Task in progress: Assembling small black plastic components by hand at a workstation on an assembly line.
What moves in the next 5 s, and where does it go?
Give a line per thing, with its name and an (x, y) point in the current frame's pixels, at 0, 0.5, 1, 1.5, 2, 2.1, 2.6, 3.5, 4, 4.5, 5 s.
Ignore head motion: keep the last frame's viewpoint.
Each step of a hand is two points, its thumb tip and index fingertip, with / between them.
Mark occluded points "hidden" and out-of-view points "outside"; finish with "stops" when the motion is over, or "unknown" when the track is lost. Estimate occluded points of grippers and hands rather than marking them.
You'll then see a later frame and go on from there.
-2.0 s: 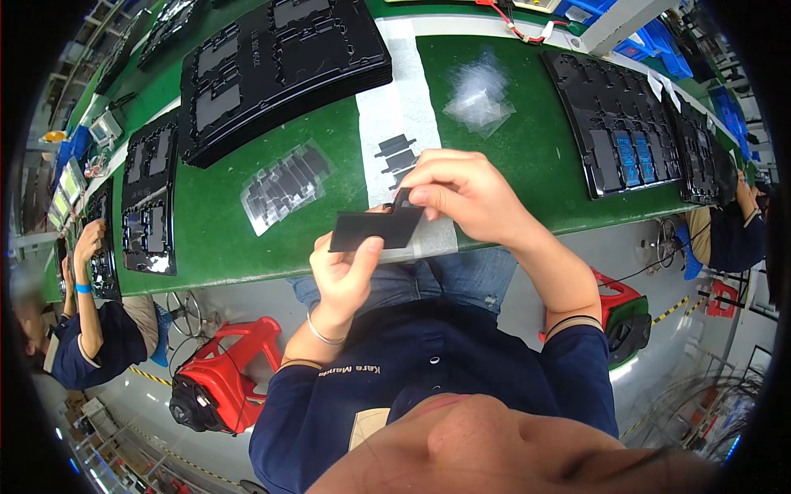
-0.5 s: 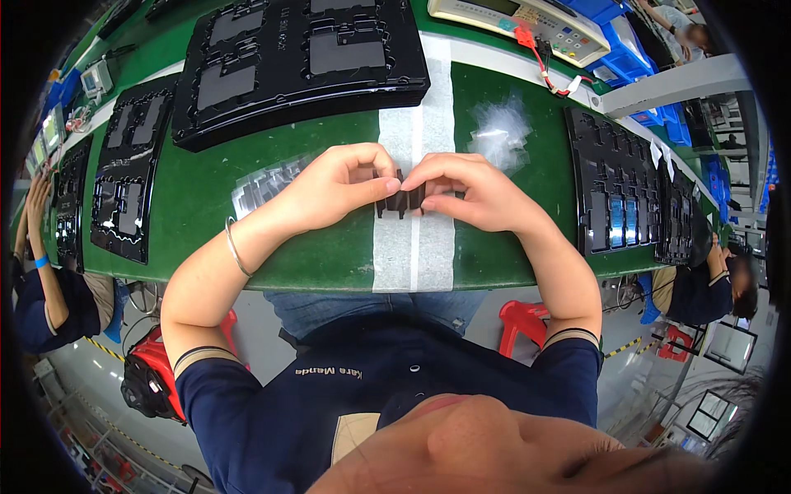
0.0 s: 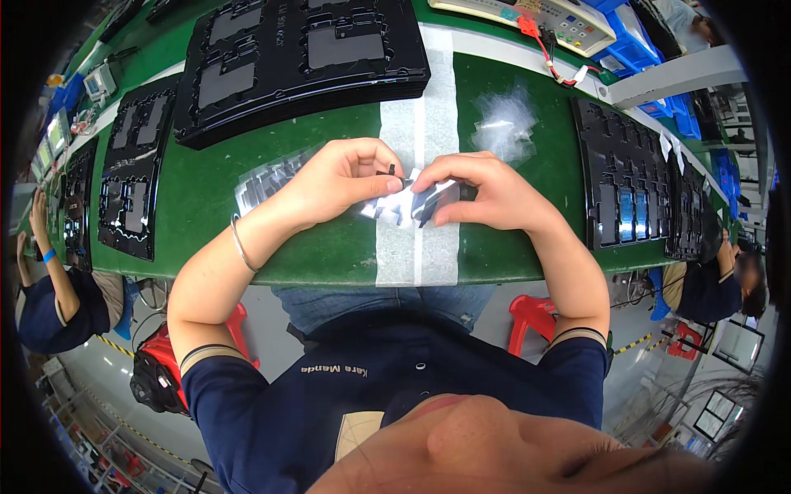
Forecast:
black L-shaped battery: (227, 82) (227, 82) (227, 82) (233, 79) (221, 70) (290, 74) (416, 184) (425, 240) (423, 203) (422, 195) (477, 189)
clear sheet with black adhesive strips: (405, 204) (405, 220) (399, 188) stops
small clear backing film: (426, 198) (427, 211) (488, 133) (490, 120) hidden hidden hidden hidden hidden hidden hidden
left hand: (396, 187)/(401, 178) (398, 198)/(404, 192) (387, 178)/(391, 153) (204, 53)/(206, 56) (187, 56)/(183, 49) (250, 62)/(244, 50) (393, 165)/(405, 183) (412, 217)/(398, 237) (405, 190)/(422, 194) (401, 183)/(417, 191) (378, 248)/(402, 211)
right hand: (434, 214)/(418, 187) (435, 223)/(429, 211) (496, 143)/(493, 135) (482, 132)/(481, 89) (468, 131)/(467, 98) (439, 149)/(441, 101) (442, 170)/(433, 166) (413, 186)/(426, 197) (437, 198)/(425, 150) (441, 195)/(435, 159) (483, 224)/(480, 202)

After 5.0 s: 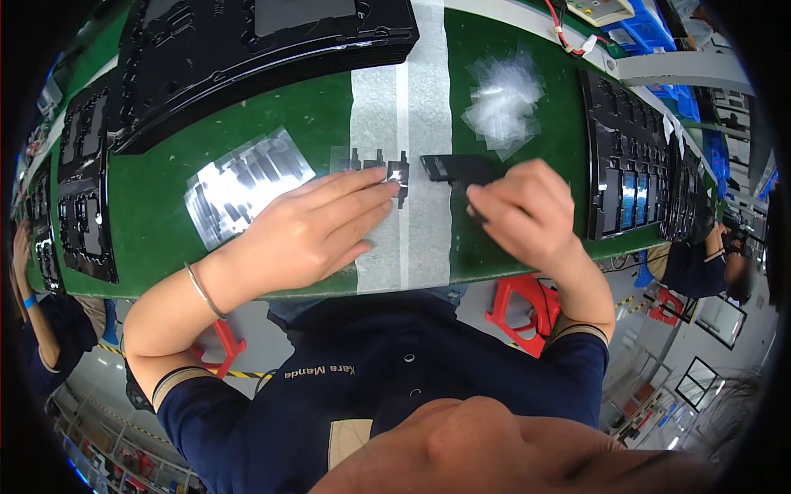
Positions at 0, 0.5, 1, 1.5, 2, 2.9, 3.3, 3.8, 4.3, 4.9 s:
black L-shaped battery: (472, 177) (468, 209) (455, 221) (455, 221) (454, 221) (452, 210) (467, 214) (389, 284) (385, 293) (401, 290)
clear sheet with black adhesive strips: (377, 174) (380, 188) (377, 193) (377, 191) (376, 190) (375, 183) (403, 180) (409, 225) (426, 183) (426, 183)
left hand: (359, 249)/(384, 206) (350, 254)/(378, 214) (356, 243)/(373, 222) (355, 241)/(374, 223) (354, 240)/(374, 222) (360, 246)/(381, 217) (392, 308)/(384, 301) (371, 280)/(331, 234) (374, 290)/(336, 252) (400, 287)/(392, 294)
right hand: (479, 218)/(478, 195) (470, 259)/(451, 190) (459, 263)/(436, 195) (458, 262)/(438, 197) (458, 262)/(437, 196) (455, 257)/(433, 198) (465, 209)/(465, 174) (429, 247)/(438, 250) (403, 290)/(407, 267) (404, 289)/(415, 279)

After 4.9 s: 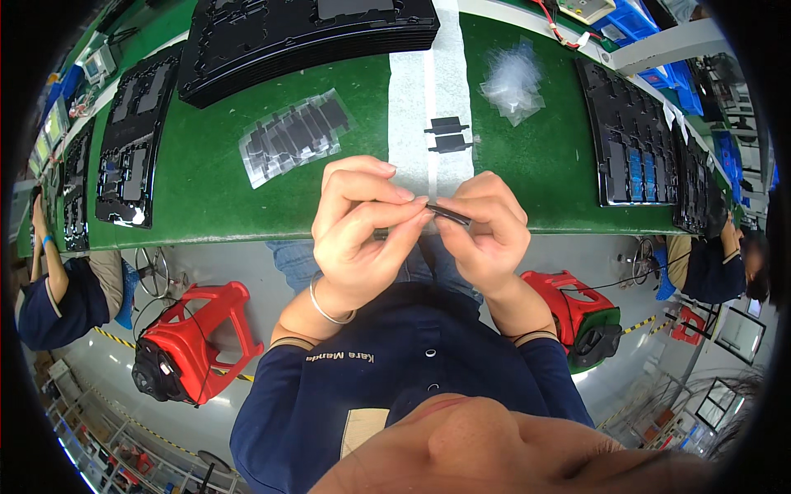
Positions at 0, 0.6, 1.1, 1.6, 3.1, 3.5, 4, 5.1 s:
black L-shaped battery: (426, 217) (422, 207) (413, 210) (416, 202) (413, 215) stops
left hand: (426, 214)/(419, 208) (438, 222)/(401, 143) (399, 223)/(385, 159) (415, 222)/(391, 159) (385, 220)/(406, 201) (392, 223)/(409, 202) (375, 208)/(396, 195) (380, 209)/(397, 196)
right hand: (429, 222)/(439, 204) (437, 208)/(449, 191) (443, 195)/(455, 177) (436, 195)/(449, 156) (438, 206)/(435, 174) (430, 210)/(436, 175) (438, 207)/(435, 169) (445, 180)/(445, 178)

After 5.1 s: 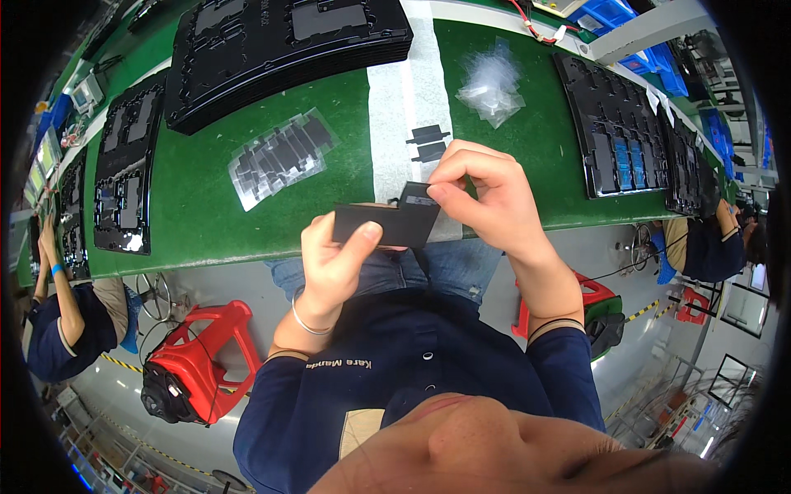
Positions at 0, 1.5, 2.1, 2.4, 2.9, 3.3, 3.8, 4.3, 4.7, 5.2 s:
black L-shaped battery: (395, 222) (311, 156) (214, 66) stops
black L-shaped battery: hidden hidden outside outside outside outside outside (375, 46) (396, 133) (410, 166)
clear sheet with black adhesive strips: (429, 143) (423, 143) (413, 173) (429, 189) (406, 154) (402, 146) (400, 147) (400, 147) hidden hidden
small clear backing film: hidden hidden hidden hidden (416, 143) (477, 82) hidden hidden hidden hidden
left hand: (368, 223)/(383, 209) (285, 153)/(276, 164) (195, 71)/(178, 68) (341, 109)/(344, 83) (402, 151)/(406, 148) (388, 137)/(400, 100) outside (353, 31)/(344, 0) (373, 120)/(384, 143) (401, 156)/(394, 177)
right hand: (428, 190)/(428, 187) (419, 202)/(428, 147) (423, 238)/(413, 187) (448, 201)/(434, 202) (409, 150)/(430, 143) (473, 86)/(482, 66) (467, 82)/(473, 55) (425, 70)/(422, 42) (415, 104)/(411, 119) (400, 133)/(406, 134)

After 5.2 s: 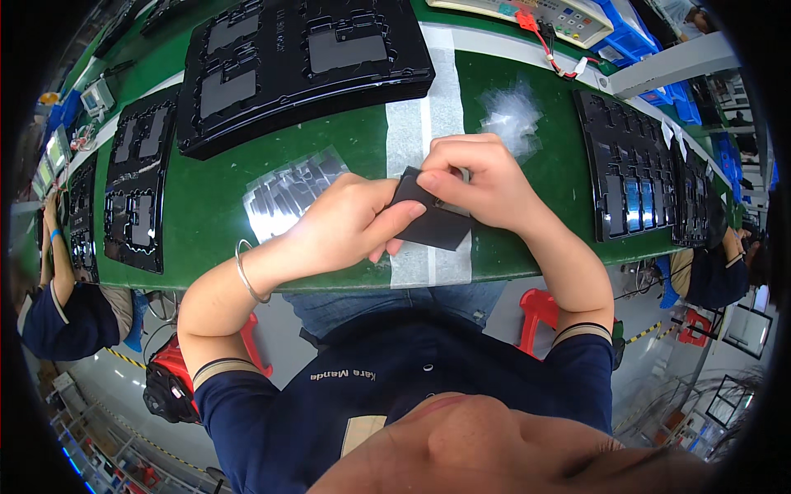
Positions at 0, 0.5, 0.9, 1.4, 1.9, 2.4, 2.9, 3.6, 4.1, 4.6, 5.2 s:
black L-shaped battery: (428, 219) (435, 229) (489, 185) (476, 208) (468, 206) (461, 207) (461, 206) (460, 207) (461, 207) (469, 204) (420, 264)
clear sheet with black adhesive strips: hidden hidden (422, 190) (416, 202) (421, 208) (418, 208) (419, 208) (419, 207) (419, 204) (421, 197) (425, 210)
left hand: (419, 206)/(411, 224) (415, 211)/(423, 231) (401, 241)/(414, 200) (382, 267)/(407, 223) (384, 263)/(403, 229) (385, 253)/(402, 229) (386, 258)/(403, 231) (387, 258)/(403, 231) (389, 258)/(403, 229) (403, 272)/(414, 257) (405, 264)/(364, 203)
right hand: (419, 182)/(425, 181) (487, 206)/(400, 150) (495, 197)/(502, 178) (488, 268)/(471, 200) (478, 264)/(463, 206) (475, 266)/(460, 209) (472, 263)/(460, 209) (472, 263)/(460, 210) (476, 267)/(460, 213) (476, 253)/(458, 199) (450, 238)/(459, 237)

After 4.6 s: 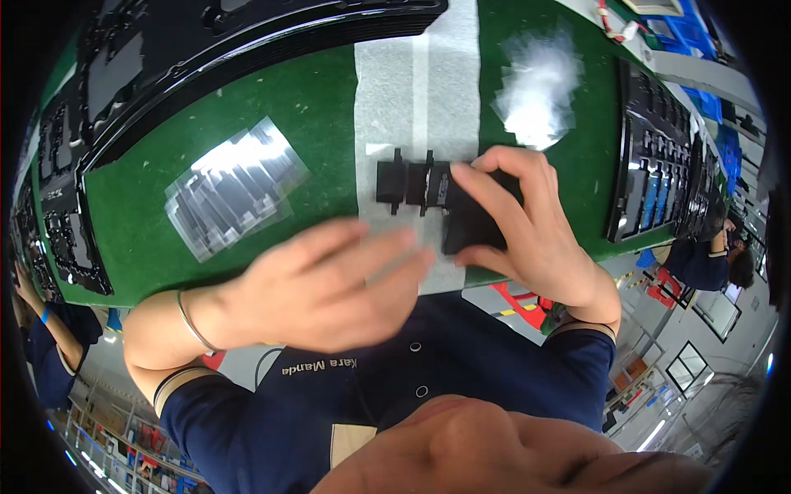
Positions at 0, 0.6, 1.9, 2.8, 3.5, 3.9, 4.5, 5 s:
black L-shaped battery: (472, 207) (403, 288) (418, 278) (392, 305) (405, 305) (397, 308) (393, 318) (389, 317)
clear sheet with black adhesive strips: (403, 182) (415, 255) (467, 232) stops
left hand: (380, 292)/(395, 279) (384, 288)/(321, 219) (452, 323)/(425, 300) (388, 302)/(365, 259) (384, 306)/(345, 259) (373, 304)/(382, 277) (372, 313)/(387, 290) (370, 313)/(380, 288)
right hand: (471, 253)/(457, 191) (446, 270)/(458, 265) (412, 276)/(435, 282) (435, 289)/(448, 275) (436, 294)/(449, 268) (433, 307)/(441, 284) (423, 323)/(424, 302) (438, 305)/(441, 297)

